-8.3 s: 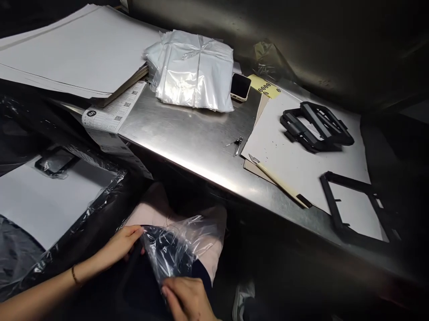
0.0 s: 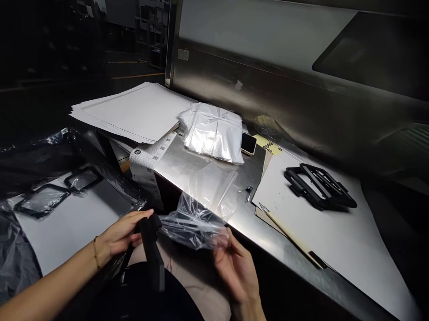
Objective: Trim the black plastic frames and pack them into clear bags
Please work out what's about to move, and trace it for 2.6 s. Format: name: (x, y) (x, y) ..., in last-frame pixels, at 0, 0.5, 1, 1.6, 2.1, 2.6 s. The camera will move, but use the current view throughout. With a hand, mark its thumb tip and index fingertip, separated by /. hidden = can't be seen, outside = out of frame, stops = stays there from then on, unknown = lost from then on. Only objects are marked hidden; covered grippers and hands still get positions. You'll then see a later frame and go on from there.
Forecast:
black plastic frame: (144, 259) (164, 290) (168, 315) (164, 313) (167, 306) (177, 283)
clear plastic bag: (198, 214) (215, 222) (211, 251) (197, 259) (179, 291) (184, 273)
left hand: (156, 210)/(150, 224) (171, 233)/(169, 214) (182, 261)/(179, 266) (183, 262)/(183, 250) (161, 278)/(159, 263) (163, 269)/(161, 264)
right hand: (221, 226)/(216, 238) (220, 234)/(214, 237) (217, 300)/(220, 313) (180, 259)/(173, 268) outside (165, 309)/(156, 312)

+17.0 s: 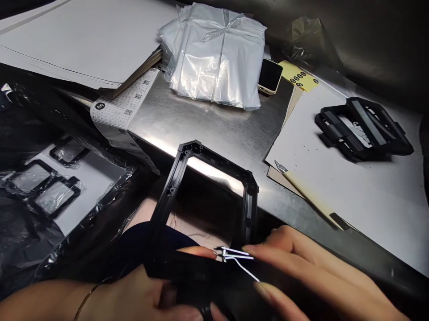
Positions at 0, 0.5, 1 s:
left hand: (207, 314)/(235, 268) (208, 317)/(232, 250) (206, 303)/(222, 253)

